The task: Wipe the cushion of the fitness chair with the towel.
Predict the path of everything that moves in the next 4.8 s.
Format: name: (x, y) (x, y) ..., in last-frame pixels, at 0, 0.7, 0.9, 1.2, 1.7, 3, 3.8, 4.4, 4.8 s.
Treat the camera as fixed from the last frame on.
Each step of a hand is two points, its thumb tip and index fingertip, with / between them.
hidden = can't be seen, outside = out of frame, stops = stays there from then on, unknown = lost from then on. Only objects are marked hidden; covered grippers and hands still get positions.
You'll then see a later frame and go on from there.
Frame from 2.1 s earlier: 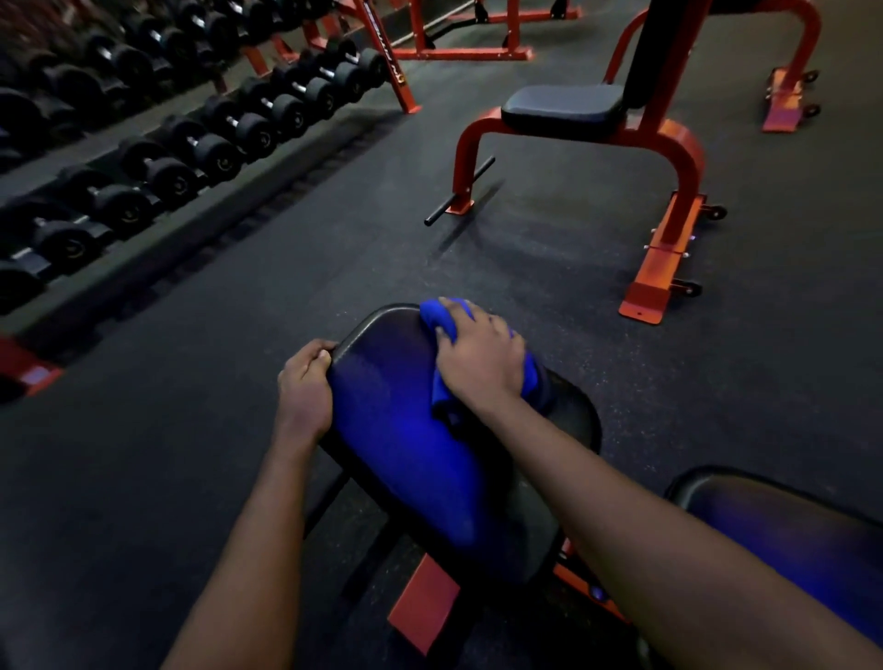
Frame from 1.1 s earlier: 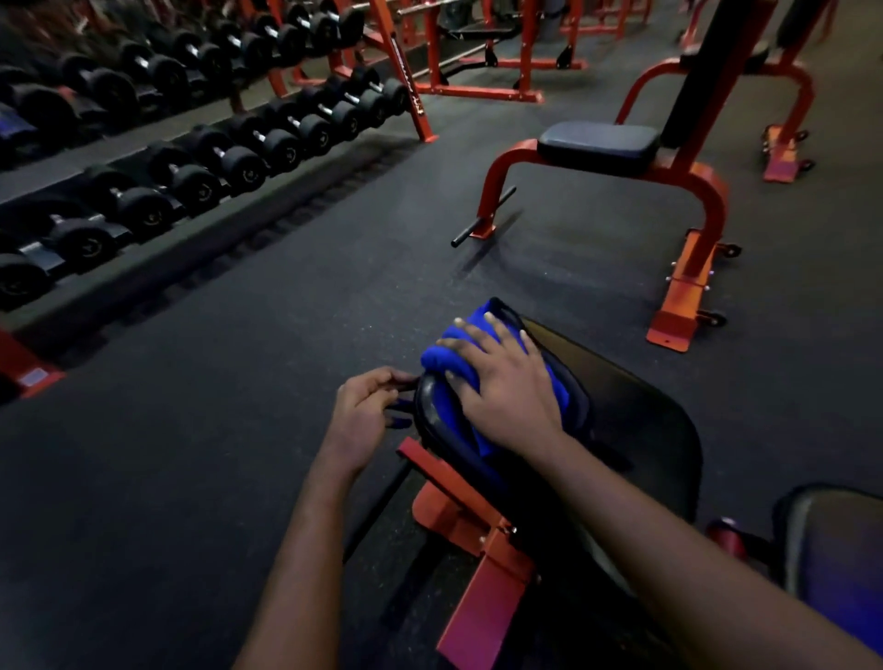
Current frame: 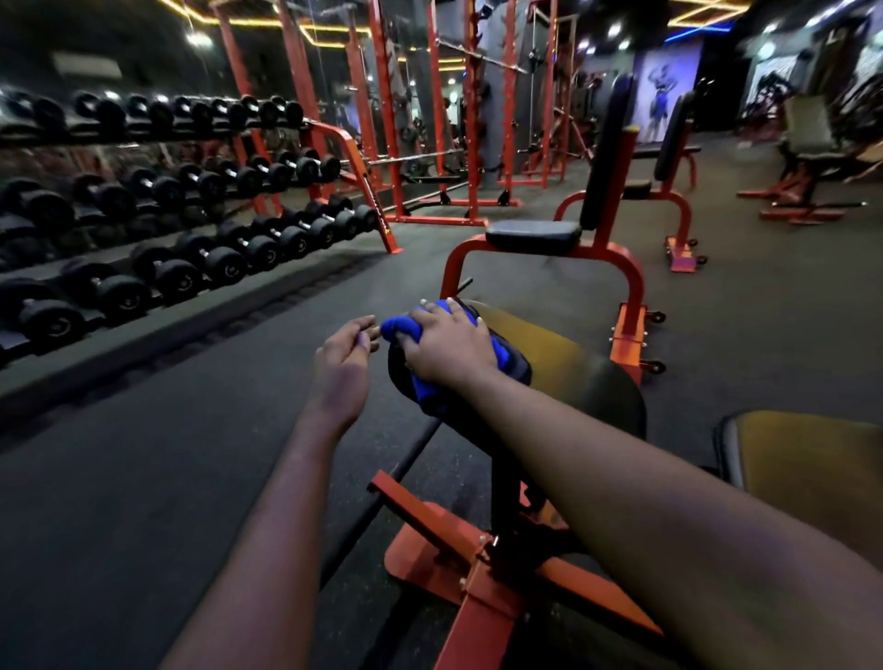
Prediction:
blue towel: (455, 356) (539, 427) (526, 379) (515, 346) (579, 450) (560, 367) (533, 373) (488, 335) (468, 369)
left hand: (363, 339)/(377, 325) (411, 331)/(423, 345) (413, 321)/(418, 326) (409, 323)/(413, 323) (418, 325)/(416, 324) (412, 325)/(415, 326) (409, 324)/(415, 326) (377, 327)/(386, 321) (328, 325)/(359, 327)
right hand: (400, 334)/(409, 315) (484, 412)/(485, 370) (482, 349)/(488, 325) (472, 319)/(477, 300) (534, 425)/(537, 385) (519, 340)/(524, 320) (500, 361)/(493, 330) (460, 331)/(457, 310) (409, 366)/(399, 340)

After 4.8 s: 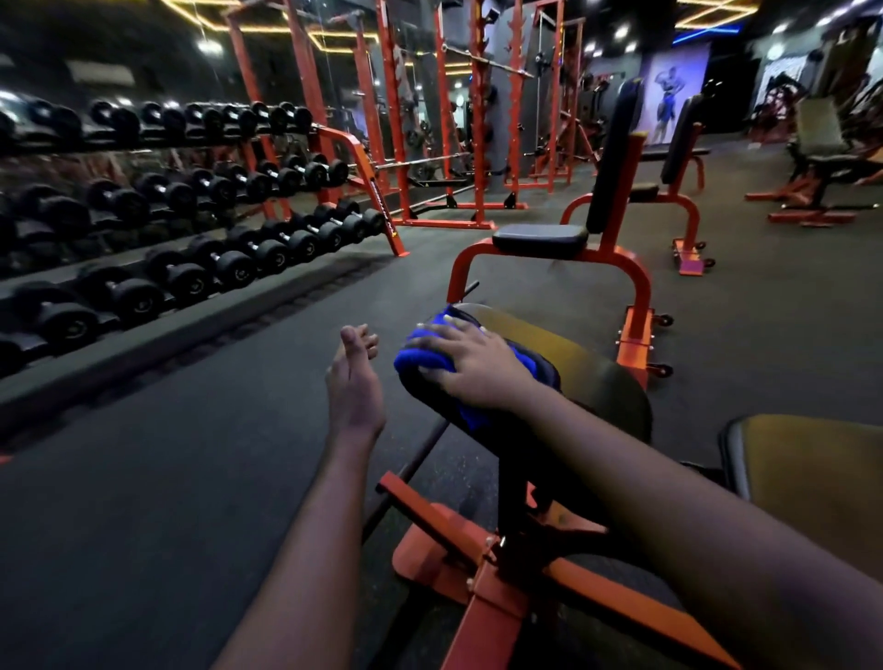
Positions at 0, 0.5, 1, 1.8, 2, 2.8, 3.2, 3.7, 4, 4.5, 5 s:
blue towel: (476, 370) (562, 445) (546, 367) (615, 423) (576, 410) (611, 445) (629, 422) (626, 414) (618, 399) (554, 339) (565, 354)
left hand: (343, 328)/(371, 330) (389, 335)/(405, 340) (414, 346)/(407, 340) (415, 340)/(416, 343) (394, 327)/(407, 341) (453, 330)/(408, 338) stops
right hand: (420, 367)/(410, 342) (501, 429)/(497, 390) (514, 333)/(518, 323) (601, 394)/(615, 375) (536, 379)/(536, 351) (600, 414)/(625, 393) (620, 402)/(632, 392) (617, 390)/(629, 381) (620, 371)/(631, 370) (531, 311)/(537, 310) (540, 317)/(552, 329)

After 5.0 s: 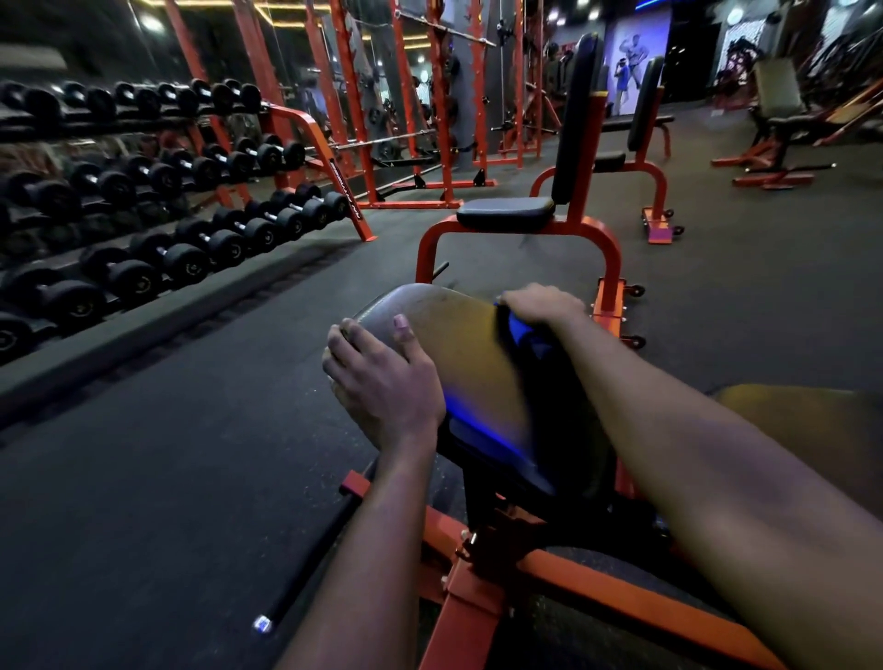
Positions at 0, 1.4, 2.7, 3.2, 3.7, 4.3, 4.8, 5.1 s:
blue towel: (527, 334) (421, 295) (384, 328) (386, 338) (380, 356) (414, 412) (433, 415) (473, 429)
left hand: (394, 320)/(346, 327) (380, 325)/(345, 326) (216, 349)/(264, 339) (381, 245)/(350, 275) (373, 332)/(346, 311) (437, 399)/(391, 366) (436, 386)/(392, 344) (520, 394)/(486, 355)
right hand: (496, 295)/(513, 307) (398, 269)/(402, 268) (312, 322)/(335, 319) (507, 291)/(522, 311) (510, 295)/(528, 314) (511, 297)/(527, 313) (512, 285)/(512, 303) (588, 279)/(559, 300)

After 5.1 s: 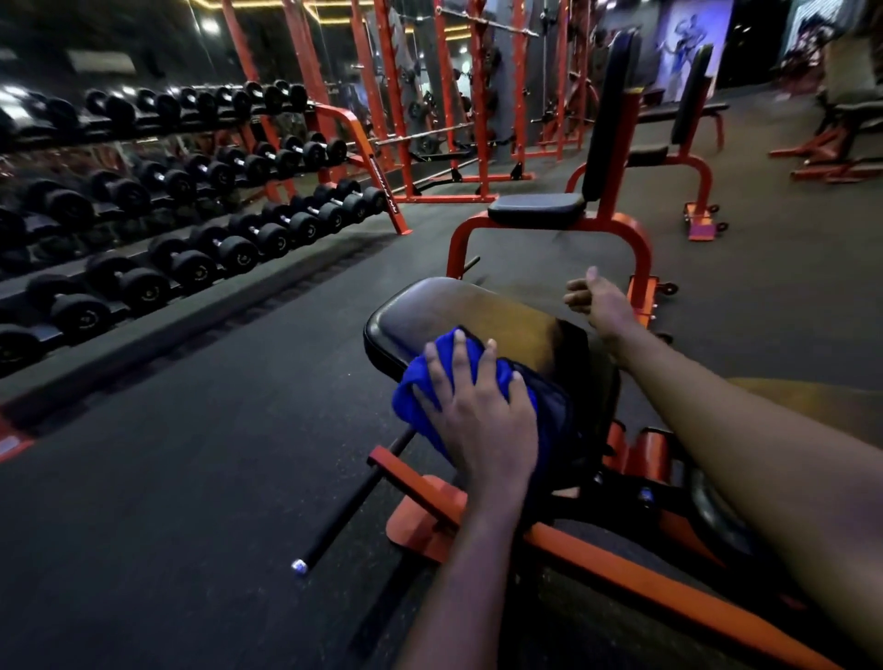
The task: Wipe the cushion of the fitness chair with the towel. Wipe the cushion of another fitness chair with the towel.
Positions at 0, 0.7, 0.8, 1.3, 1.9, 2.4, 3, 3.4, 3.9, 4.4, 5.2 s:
blue towel: (476, 401) (481, 399) (510, 422) (590, 369) (527, 330) (487, 222) (289, 206) (148, 99) outside outside outside
left hand: (516, 373)/(490, 339) (376, 324)/(374, 316) (383, 327)/(370, 316) (375, 324)/(376, 322) (360, 323)/(376, 317) (395, 203)/(406, 205) (238, 148)/(240, 156) (114, 32)/(109, 38) outside outside outside
right hand: (590, 276)/(564, 294) (433, 417)/(459, 356) (461, 437)/(489, 382) (584, 343)/(600, 351) (494, 290)/(510, 288) (467, 168)/(462, 179) (291, 135)/(285, 138) (153, 10)/(171, 21) outside outside outside

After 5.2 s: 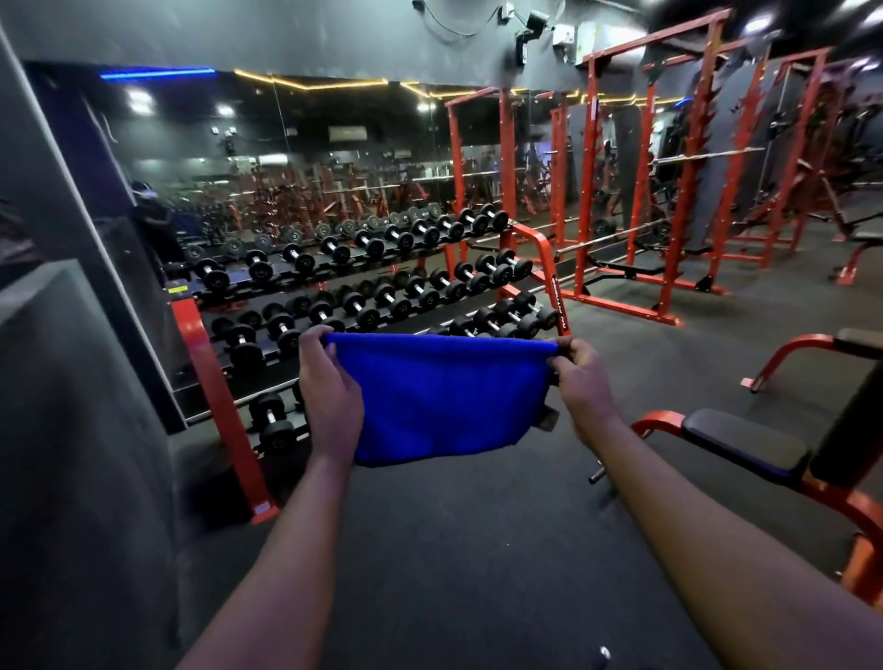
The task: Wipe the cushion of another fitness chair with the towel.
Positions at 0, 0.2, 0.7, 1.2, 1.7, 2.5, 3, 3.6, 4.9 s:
blue towel: (441, 395) (432, 420) (375, 402) (415, 367) (518, 337) (642, 334) (689, 383) (703, 423) (702, 428)
left hand: (325, 347)/(333, 338) (317, 359)/(325, 357) (368, 342)/(373, 339) (402, 346)/(401, 343) (510, 319)/(506, 311) (641, 317)/(639, 312) (678, 374)/(679, 370) (692, 411)/(684, 422) (685, 416)/(683, 422)
right hand: (555, 359)/(543, 351) (523, 366)/(515, 366) (377, 366)/(386, 354) (426, 346)/(436, 338) (535, 326)/(543, 330) (658, 327)/(673, 337) (699, 387)/(706, 387) (695, 414)/(715, 415) (695, 413)/(708, 407)

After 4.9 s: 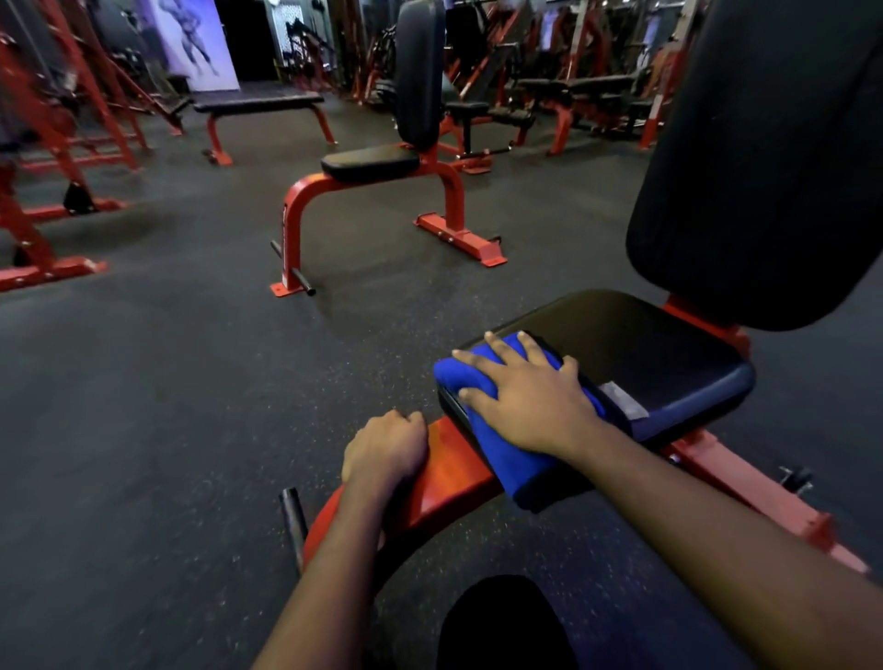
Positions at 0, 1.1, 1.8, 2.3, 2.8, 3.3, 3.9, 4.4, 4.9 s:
blue towel: (521, 412) (507, 374) (537, 414) (568, 452) (528, 394) (502, 384) (515, 393) (550, 427) (611, 414)
right hand: (461, 386)/(457, 342) (449, 350)/(450, 327) (491, 388)/(479, 351) (526, 428)/(508, 382) (466, 380)/(465, 348) (439, 366)/(443, 336) (453, 375)/(452, 337) (497, 394)/(496, 353) (570, 373)/(577, 345)

